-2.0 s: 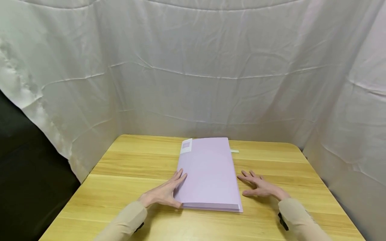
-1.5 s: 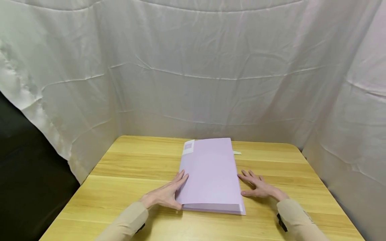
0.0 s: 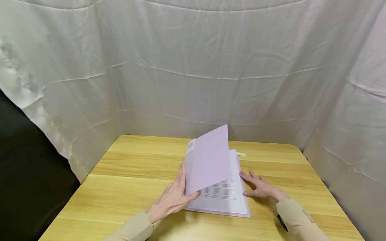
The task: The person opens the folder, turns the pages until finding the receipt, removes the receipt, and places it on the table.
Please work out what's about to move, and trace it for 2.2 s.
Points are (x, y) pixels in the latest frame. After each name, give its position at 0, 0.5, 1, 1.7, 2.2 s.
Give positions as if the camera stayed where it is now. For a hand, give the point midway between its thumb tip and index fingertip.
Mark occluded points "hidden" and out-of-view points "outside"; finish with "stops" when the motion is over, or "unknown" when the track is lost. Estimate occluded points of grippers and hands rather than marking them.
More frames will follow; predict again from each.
lilac folder: (212, 174) (209, 175) (206, 175) (199, 176) (194, 176)
left hand: (192, 176) (190, 169) (187, 161) (172, 156) (161, 154)

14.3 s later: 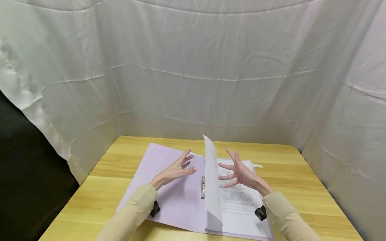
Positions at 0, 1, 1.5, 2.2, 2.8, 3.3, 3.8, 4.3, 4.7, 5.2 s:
white page full of text: (212, 180) (198, 182) (189, 185) (184, 188) stops
left hand: (194, 159) (188, 162) (182, 164) (172, 168) (173, 171) (176, 170) (179, 171) stops
right hand: (231, 150) (227, 162) (230, 175) (232, 180) (237, 175) (244, 165) (244, 163) (245, 161) (248, 159) (248, 157)

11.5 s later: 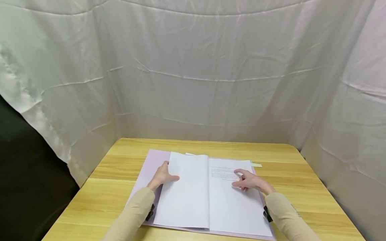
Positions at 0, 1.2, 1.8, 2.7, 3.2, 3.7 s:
left hand: (175, 171) (182, 173) (183, 177) (184, 177) unknown
right hand: (234, 179) (240, 167) (243, 163) (247, 156) stops

